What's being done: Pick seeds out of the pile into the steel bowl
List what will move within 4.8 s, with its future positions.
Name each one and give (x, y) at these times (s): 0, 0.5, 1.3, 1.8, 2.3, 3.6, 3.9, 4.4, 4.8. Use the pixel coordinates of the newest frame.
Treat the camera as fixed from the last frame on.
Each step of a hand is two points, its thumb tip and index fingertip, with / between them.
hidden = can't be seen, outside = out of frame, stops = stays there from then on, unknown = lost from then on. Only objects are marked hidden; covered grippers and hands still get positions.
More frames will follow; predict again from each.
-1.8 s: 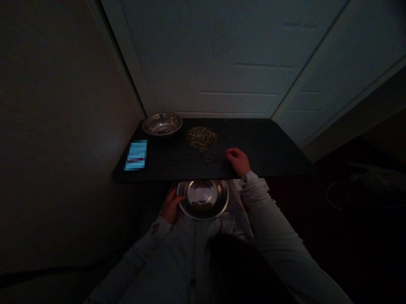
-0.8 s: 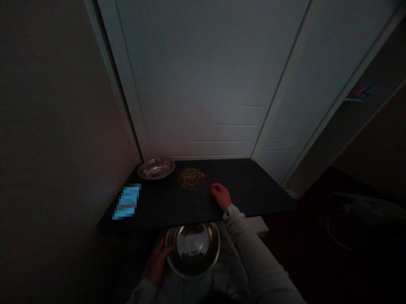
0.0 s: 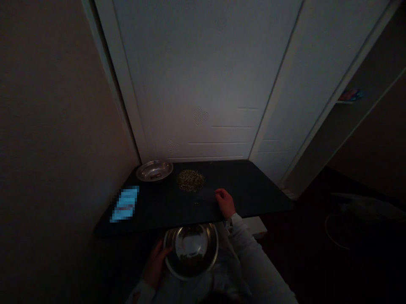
clear plastic scraper: (205, 195) (205, 195) (207, 199) (206, 200) (213, 207) (203, 197) stops
left hand: (169, 245)/(169, 235) (170, 246)/(170, 237) (172, 251)/(172, 247) stops
right hand: (217, 195)/(215, 193) (217, 195)/(214, 193) (218, 197)/(217, 197) (217, 198)/(216, 199) (223, 204)/(222, 202) (214, 196)/(213, 194) (216, 196)/(215, 196) stops

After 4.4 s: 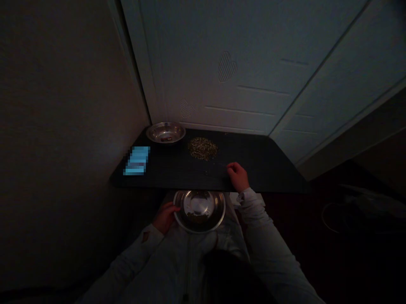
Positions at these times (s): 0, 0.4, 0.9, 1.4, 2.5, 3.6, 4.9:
clear plastic scraper: (217, 169) (218, 168) (217, 168) (218, 168) (215, 169) (215, 169) (205, 174)
right hand: (229, 169)/(227, 169) (230, 168)/(228, 168) (229, 169)/(227, 168) (229, 169)/(227, 167) (227, 170)/(225, 168) (227, 170)/(225, 169) (216, 175)/(214, 173)

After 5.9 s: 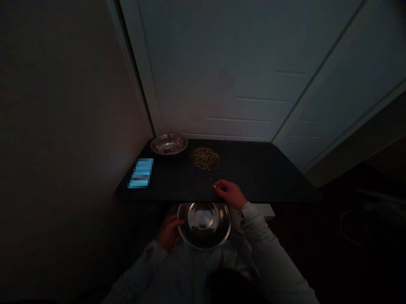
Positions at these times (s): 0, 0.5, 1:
clear plastic scraper: (204, 188) (202, 190) (214, 177)
right hand: (215, 190)/(213, 188) (213, 191)/(212, 190) (224, 179)/(224, 179)

